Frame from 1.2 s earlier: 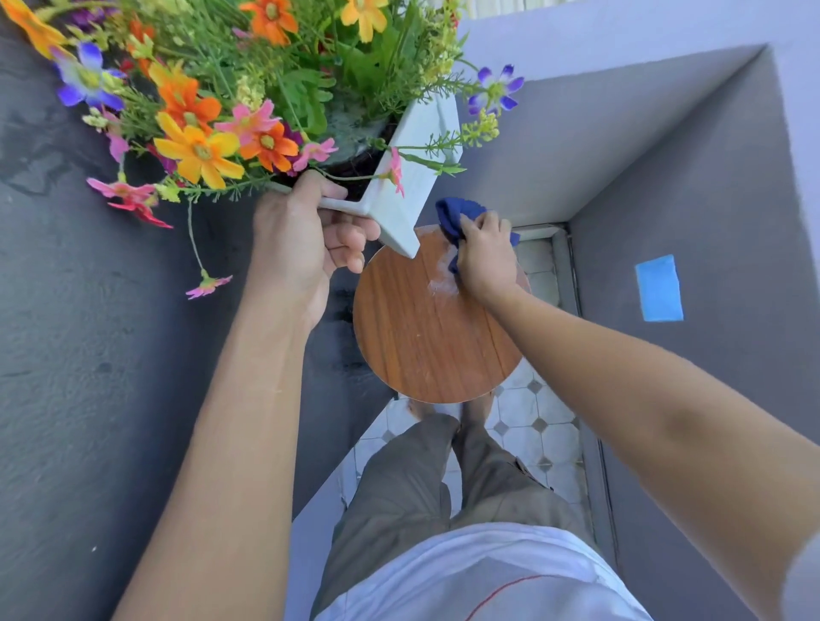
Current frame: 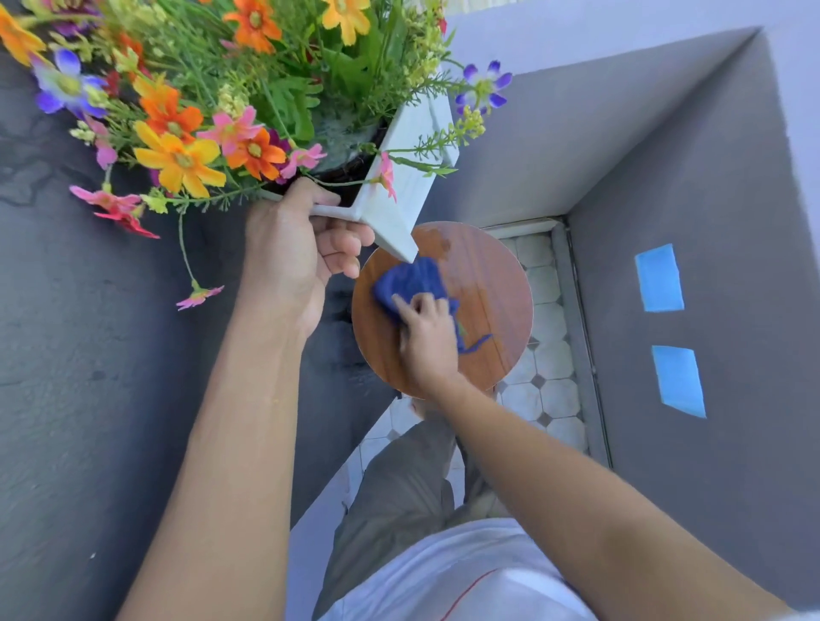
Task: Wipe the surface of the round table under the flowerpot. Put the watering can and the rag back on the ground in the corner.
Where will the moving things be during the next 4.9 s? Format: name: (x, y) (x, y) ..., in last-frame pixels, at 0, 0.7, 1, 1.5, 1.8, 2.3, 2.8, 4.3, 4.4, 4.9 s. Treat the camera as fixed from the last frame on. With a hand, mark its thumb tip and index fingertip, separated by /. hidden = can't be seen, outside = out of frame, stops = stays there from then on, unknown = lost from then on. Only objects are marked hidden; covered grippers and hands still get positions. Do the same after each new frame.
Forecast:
white flowerpot with colorful flowers: (301, 113) (316, 114) (336, 125) (380, 236) (402, 274) (425, 319) (418, 309) stops
dark blue rag: (416, 294) (517, 273) (485, 274) (486, 345) (525, 374) (609, 483) outside outside outside outside
blue watering can: hidden hidden hidden outside outside outside outside outside outside (671, 450)
left hand: (328, 199)/(353, 210) (346, 207)/(375, 217) (363, 217)/(393, 225) (413, 315)/(437, 322) (436, 349)/(451, 349) (473, 384)/(482, 371) (634, 433)/(606, 421) outside outside (793, 525)/(819, 535)
right hand: (414, 327)/(400, 302) (522, 297)/(517, 275) (476, 310)/(463, 284) (497, 371)/(483, 357) (534, 372)/(528, 357) (626, 479)/(628, 462) outside unknown

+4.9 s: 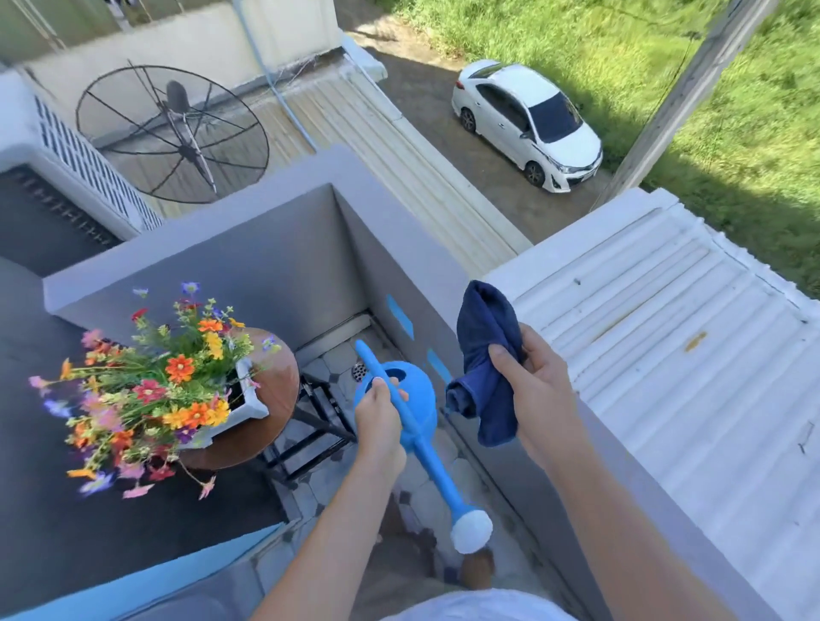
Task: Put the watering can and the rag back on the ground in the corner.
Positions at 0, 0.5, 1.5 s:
dark blue rag: (487, 364) (400, 382) (381, 375)
blue watering can: (401, 405) (360, 393) (359, 370)
left hand: (377, 381)/(400, 382) (335, 366)/(350, 364) (344, 358)/(352, 362)
right hand: (494, 349)/(489, 329) (402, 377)/(396, 364) (382, 372)/(377, 366)

